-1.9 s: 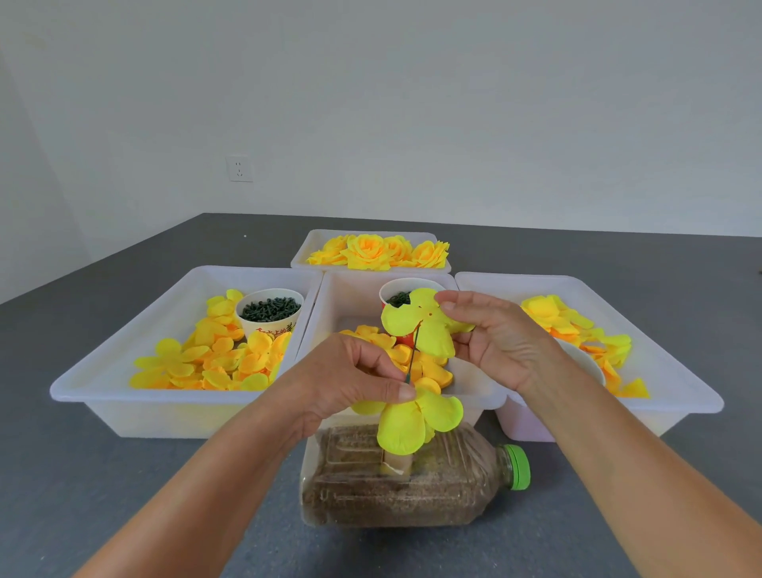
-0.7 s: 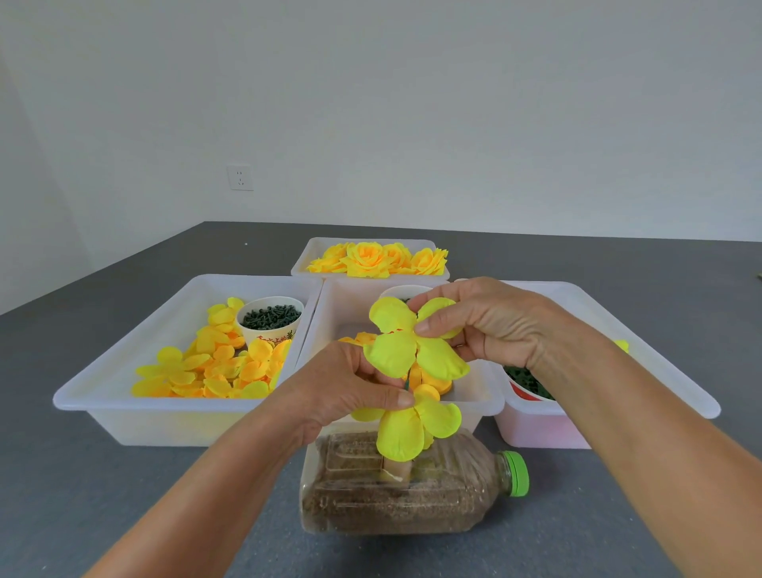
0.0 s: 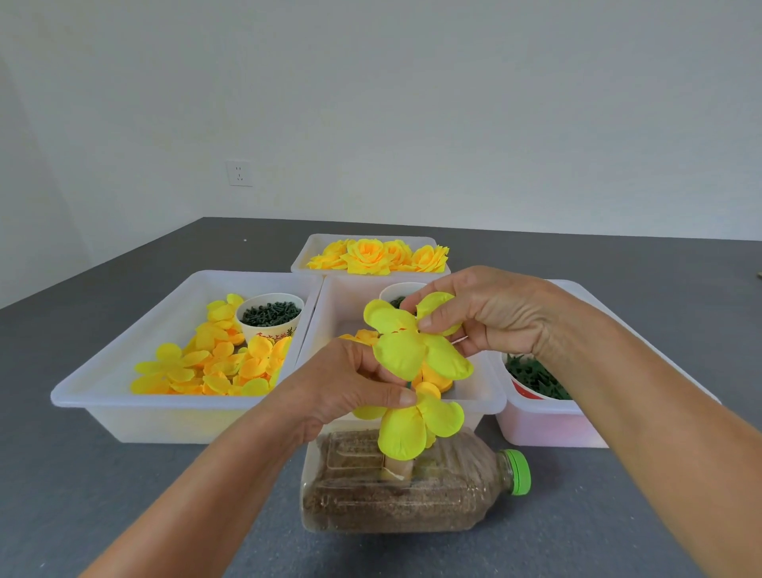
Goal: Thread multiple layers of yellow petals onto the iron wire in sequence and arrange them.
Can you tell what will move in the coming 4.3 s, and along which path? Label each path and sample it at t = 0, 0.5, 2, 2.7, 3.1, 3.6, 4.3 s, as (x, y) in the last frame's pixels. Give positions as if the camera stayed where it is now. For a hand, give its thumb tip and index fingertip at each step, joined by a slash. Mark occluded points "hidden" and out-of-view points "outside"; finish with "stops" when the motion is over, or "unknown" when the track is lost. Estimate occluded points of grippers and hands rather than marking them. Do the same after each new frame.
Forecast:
iron wire with stacked yellow petals: (408, 422) (408, 424) (402, 432) (398, 437) (397, 440) (398, 441) (402, 436)
rounded yellow petal layer: (419, 335) (419, 347) (411, 383) (407, 388) (405, 400) (407, 403) (408, 413)
left hand: (412, 399)/(411, 384) (416, 400)/(423, 381) (382, 409)/(400, 389) (395, 379)/(388, 377) (398, 390)/(390, 384) (398, 393)/(387, 382) (417, 391)/(416, 387)
right hand: (414, 334)/(393, 309) (417, 346)/(402, 324) (409, 388)/(407, 361) (407, 388)/(408, 358) (408, 400)/(407, 372) (409, 408)/(405, 352) (401, 404)/(414, 392)

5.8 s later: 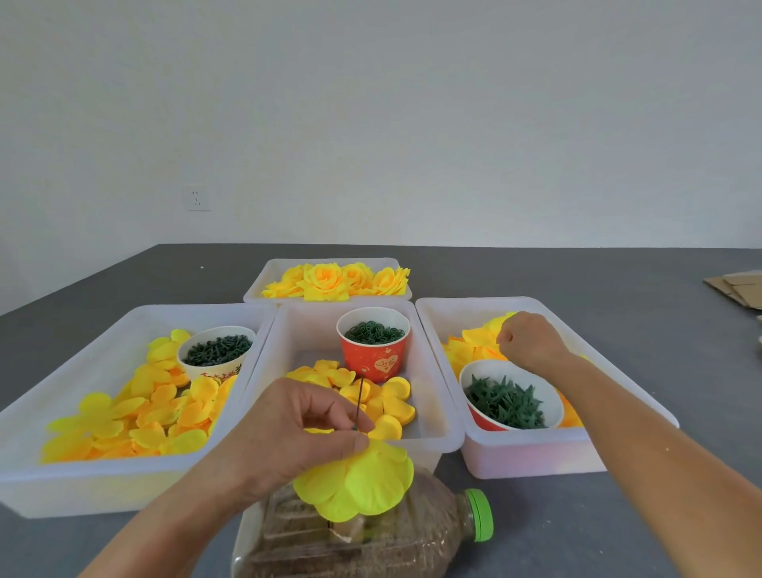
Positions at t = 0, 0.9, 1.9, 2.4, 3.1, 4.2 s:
square-edged yellow petal layer: hidden (472, 316) (403, 345) (388, 327) (363, 368) (362, 393)
left hand: (363, 445)/(352, 454) (365, 443)/(352, 452) (364, 440)/(354, 450) (366, 437)/(355, 448) (361, 437)/(358, 437) (363, 441)/(366, 425)
right hand: (521, 339)/(514, 350) (479, 309)/(494, 309) (394, 344)/(402, 324) (385, 333)/(380, 319) (350, 373)/(352, 353) (354, 389)/(355, 380)

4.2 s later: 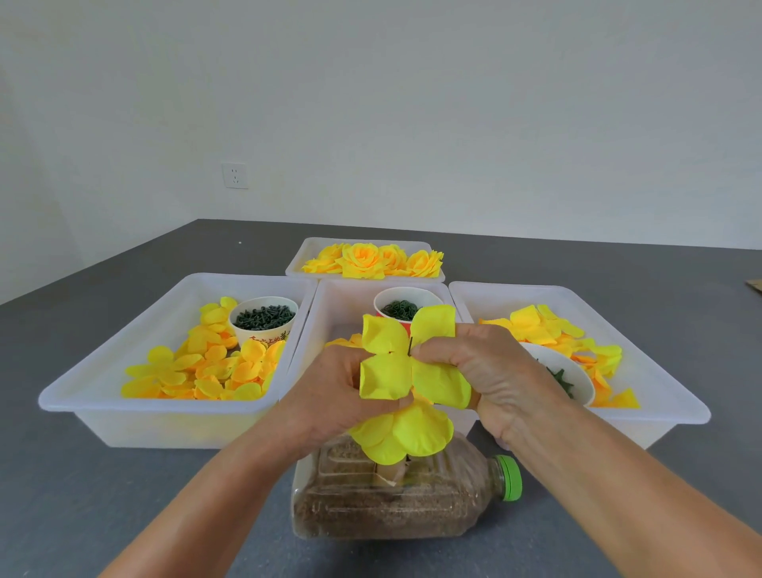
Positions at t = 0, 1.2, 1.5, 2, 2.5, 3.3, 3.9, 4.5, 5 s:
square-edged yellow petal layer: (412, 356) (400, 379) (401, 387) (399, 401) (398, 418) (402, 421) stops
left hand: (411, 398)/(415, 384) (384, 359)/(384, 367) (381, 363)/(379, 372) (382, 383)/(364, 386) (410, 401)/(405, 390) (410, 402)/(402, 410) (414, 402)/(403, 406) stops
right hand: (405, 353)/(407, 344) (419, 368)/(428, 340) (416, 384)/(411, 370) (403, 402)/(407, 386) (403, 409)/(403, 395) (420, 419)/(415, 403) (508, 316)/(505, 319) (529, 331)/(525, 333) (554, 330)/(541, 332)

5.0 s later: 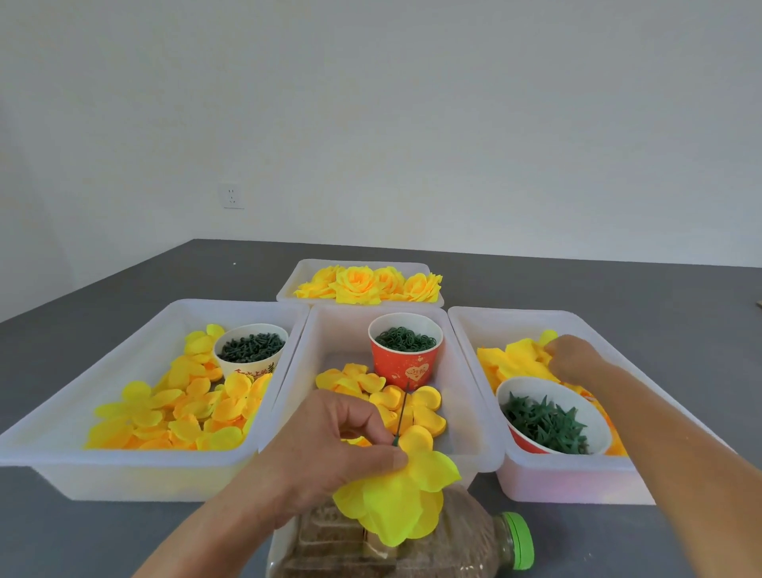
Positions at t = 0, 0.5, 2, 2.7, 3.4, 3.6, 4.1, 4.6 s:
four-lobed yellow petal layer: hidden (535, 326) (425, 406) (431, 401) (433, 401) (432, 402) (447, 360) (430, 368)
left hand: (407, 458)/(396, 463) (408, 458)/(393, 463) (407, 463)/(409, 436) (410, 458)/(416, 418) (417, 463)/(418, 432) (412, 467)/(418, 432) (409, 466)/(400, 455) (406, 461)/(399, 454)
right hand: (561, 361)/(547, 362) (538, 332)/(547, 334) (425, 416)/(443, 406) (451, 384)/(432, 381) (450, 427)/(435, 396) (439, 442)/(426, 399) (449, 355)/(449, 357) (437, 384)/(432, 362)

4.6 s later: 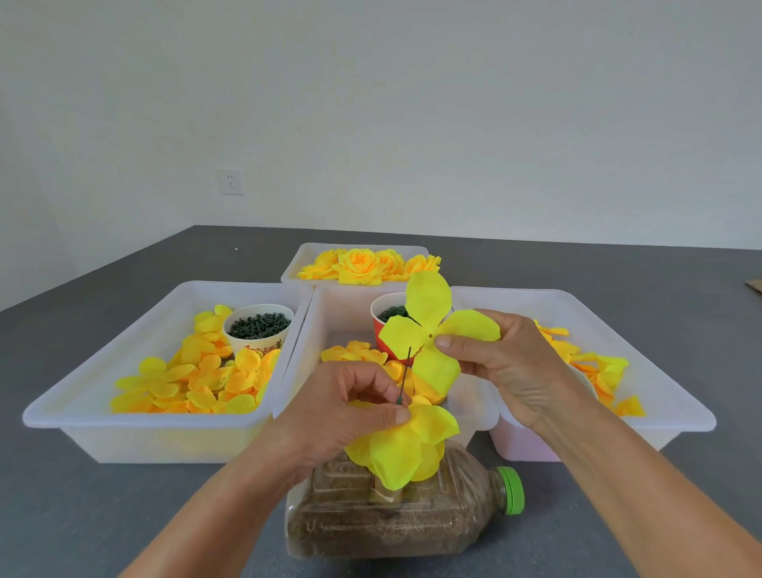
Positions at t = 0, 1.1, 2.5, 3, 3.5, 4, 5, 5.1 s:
iron wire with stacked yellow petals: (398, 445) (397, 446) (395, 455) (393, 456) (390, 459) (394, 457) stops
four-lobed yellow petal layer: (431, 334) (408, 362) (401, 392) (399, 403) (394, 407) (397, 413) stops
left hand: (410, 417)/(403, 410) (407, 416)/(400, 410) (404, 415)/(398, 399) (385, 425)/(392, 401) (388, 428)/(392, 406) (389, 437)/(388, 342) (378, 436)/(396, 405) (385, 434)/(400, 409)
right hand: (437, 346)/(432, 329) (407, 357)/(401, 344) (429, 386)/(413, 371) (419, 389)/(407, 394) (415, 391)/(401, 400) (424, 404)/(398, 407) (426, 409)/(396, 414) (423, 411)/(396, 415)

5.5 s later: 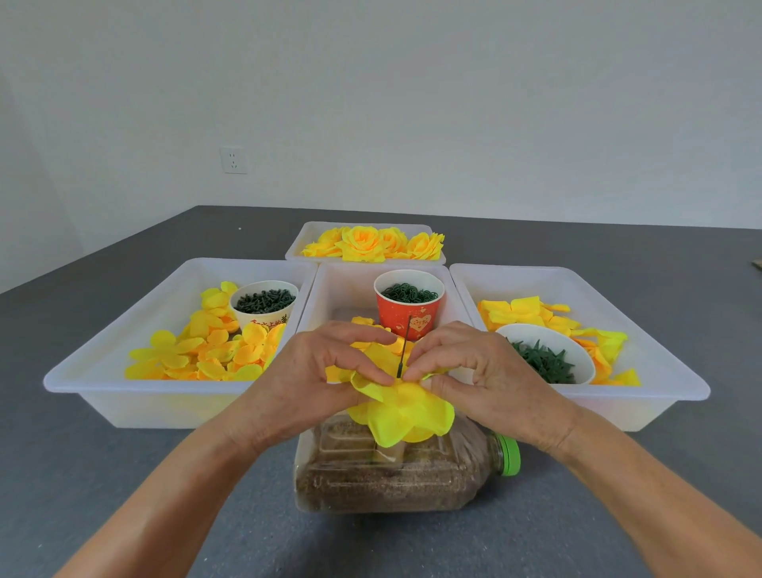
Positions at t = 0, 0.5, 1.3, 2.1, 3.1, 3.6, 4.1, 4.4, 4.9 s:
left hand: (376, 397)/(399, 373) (383, 388)/(399, 377) (403, 382)/(402, 381) (413, 378)/(405, 379) stops
right hand: (422, 381)/(401, 380) (422, 383)/(400, 383) (392, 381)/(400, 378) (411, 385)/(413, 373) (552, 303)/(543, 306) (508, 304)/(529, 312) (560, 306)/(564, 321) (546, 327)/(551, 313) (608, 340)/(599, 340)

